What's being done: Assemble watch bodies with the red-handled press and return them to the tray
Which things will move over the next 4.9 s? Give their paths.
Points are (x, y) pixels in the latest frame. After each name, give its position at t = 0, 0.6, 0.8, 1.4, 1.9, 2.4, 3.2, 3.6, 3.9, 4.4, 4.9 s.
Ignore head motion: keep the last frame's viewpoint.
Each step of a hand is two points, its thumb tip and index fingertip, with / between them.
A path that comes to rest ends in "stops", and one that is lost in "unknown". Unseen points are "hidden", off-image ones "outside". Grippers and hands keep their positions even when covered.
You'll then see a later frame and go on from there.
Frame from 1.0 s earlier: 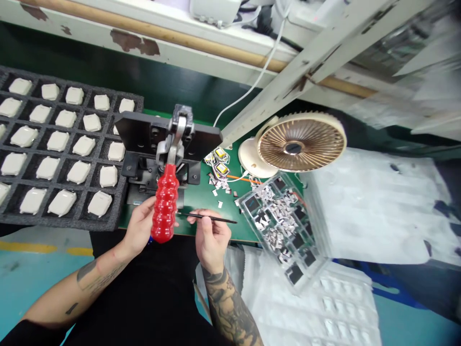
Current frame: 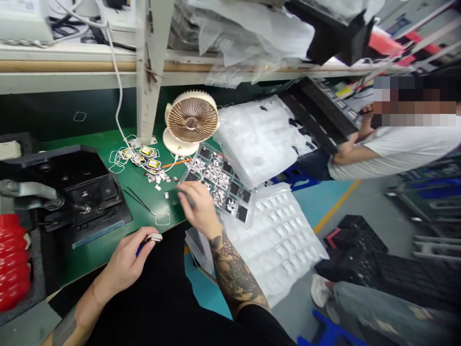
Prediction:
red press handle: (12, 261) (12, 261) (12, 261) (12, 261) (12, 261) (12, 261) (12, 261) (12, 261) (12, 261) (12, 261) (79, 235)
watch body: (153, 237) (144, 224) (144, 226) (140, 227) (139, 229) (166, 234) (150, 233) (143, 225) (125, 232) (117, 240) (110, 246)
white watch back cover: hidden hidden hidden hidden hidden hidden (287, 214) (172, 220) (127, 229) (116, 238) (110, 245)
small adhesive pad: hidden (202, 182) (160, 209) (149, 217) hidden hidden hidden hidden hidden hidden hidden
left hand: (153, 241)/(159, 235) (148, 227)/(146, 223) (149, 228)/(151, 224) (141, 230)/(140, 226) (140, 228)/(139, 226) (168, 237)/(161, 226) (157, 233)/(145, 212) (149, 232)/(142, 212) (131, 241)/(126, 215) (118, 241)/(125, 225) (104, 256)/(112, 239)
right hand: (181, 196)/(175, 187) (202, 189)/(196, 185) (167, 211)/(163, 207) (153, 218)/(152, 217) (142, 241)/(139, 222) (215, 242)/(217, 232) (292, 213)/(288, 204) (177, 228)/(177, 216) (135, 237)/(125, 229) (129, 232)/(122, 230) (78, 212)/(92, 190)

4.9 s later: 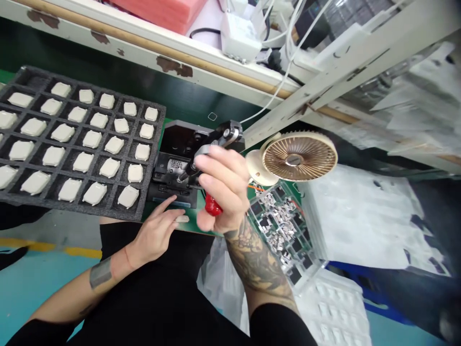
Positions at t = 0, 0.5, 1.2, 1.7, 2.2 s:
red press handle: (213, 202) (234, 203) (248, 194) stops
watch body: (181, 219) (194, 221) (179, 210) (182, 211) (191, 195)
white watch back cover: (181, 218) (194, 220) (179, 208) (182, 210) (191, 194)
watch body with white back: hidden hidden hidden (194, 195) (228, 212)
left hand: (174, 223)/(186, 215) (188, 225)/(199, 222) (178, 214)/(179, 201) (182, 216)/(183, 202) (192, 200)/(192, 190)
right hand: (191, 181)/(202, 170) (217, 181)/(224, 179) (242, 201)/(236, 190) (199, 199)/(192, 189) (223, 219)/(228, 204)

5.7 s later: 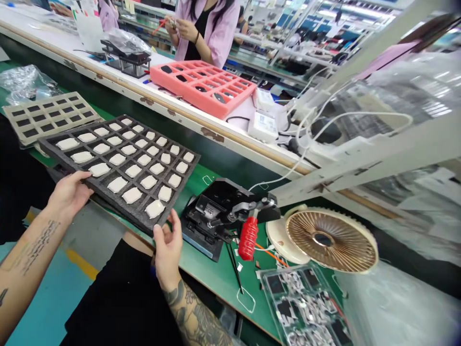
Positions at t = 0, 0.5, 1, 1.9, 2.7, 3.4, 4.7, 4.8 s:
black tweezers: (235, 266) (235, 266) (235, 266) (235, 266) (249, 296) (232, 283) outside outside
black foam tray of white-backed watches: (124, 163) (153, 141) (213, 149) (238, 169) stops
watch body: hidden hidden (180, 157) (180, 157) (179, 152) (198, 247) (188, 254) (190, 253)
left hand: (96, 172)/(90, 166) (143, 143)/(147, 139) (216, 151)/(213, 151) (232, 172)/(227, 177) (183, 156)/(181, 158) (204, 255)/(205, 244) (198, 252)/(196, 242) (200, 257)/(197, 248)
right hand: (160, 223)/(173, 208) (189, 258)/(193, 247) (222, 277)/(220, 268) (229, 276)/(231, 269) (259, 287)/(250, 276) (214, 268)/(217, 259) outside outside

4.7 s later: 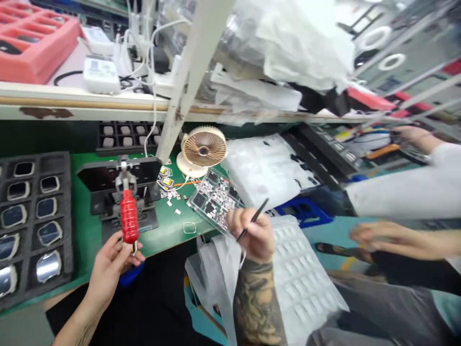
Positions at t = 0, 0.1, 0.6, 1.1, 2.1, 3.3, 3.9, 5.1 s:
black tweezers: (252, 221) (295, 197) (165, 219) (162, 216) stops
watch body: (132, 247) (134, 244) (135, 240) (138, 240) (141, 243) (151, 240) (150, 243) (175, 246)
small adhesive pad: hidden hidden hidden hidden (226, 188) (200, 196) (155, 237) hidden
left hand: (133, 241)/(133, 230) (138, 242)/(137, 233) (143, 240)/(138, 234) (144, 243)/(139, 235) (144, 245)/(142, 238) (153, 242)/(154, 240) (156, 245)/(155, 244) (186, 253)/(178, 231)
right hand: (242, 215)/(238, 222) (280, 189)/(273, 190) (154, 240)/(159, 216) (213, 197)/(206, 193) (227, 185)/(229, 181) (200, 197)/(198, 196) (157, 241)/(155, 237) (272, 280)/(269, 269)

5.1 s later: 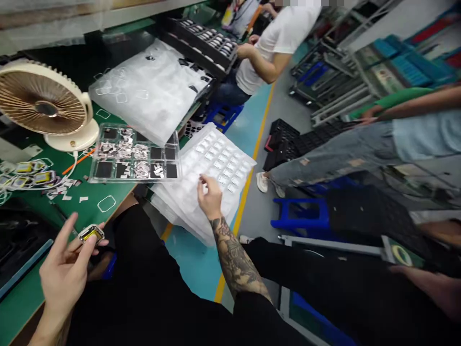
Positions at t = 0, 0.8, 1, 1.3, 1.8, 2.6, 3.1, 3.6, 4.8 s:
watch body: hidden hidden hidden hidden hidden hidden hidden (31, 239) outside
white watch back cover: hidden hidden hidden hidden hidden hidden hidden (29, 239) outside
watch body: (91, 234) (80, 236) (72, 242) (21, 276) (18, 275) (13, 291) outside (22, 243) hidden
white watch back cover: hidden (192, 170) (154, 193) (25, 269) (15, 273) (12, 291) outside (21, 242) hidden
left hand: (96, 235)/(83, 220) (86, 239)/(77, 228) (76, 246)/(71, 231) (39, 273)/(32, 253) (14, 288)/(15, 265) (23, 291)/(15, 280) outside (25, 249)/(39, 240) outside
right hand: (200, 185)/(197, 179) (195, 171)/(195, 162) unknown

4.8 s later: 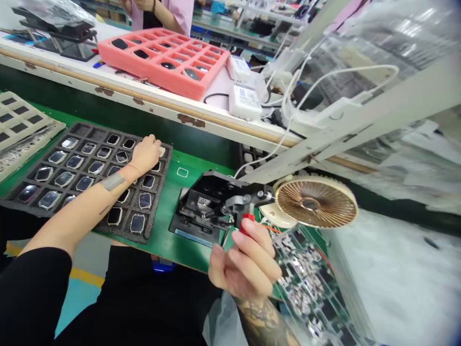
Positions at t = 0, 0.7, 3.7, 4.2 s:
red press handle: (247, 227) (213, 235) stops
watch body: (156, 166) (150, 169) (197, 257) (195, 252)
left hand: (161, 152)/(160, 149) (159, 169)/(152, 168) (199, 263)/(204, 258) (200, 258)/(200, 242)
right hand: (218, 246)/(232, 250) (231, 257)/(224, 244) (261, 180)/(251, 180) (293, 273)/(268, 255)

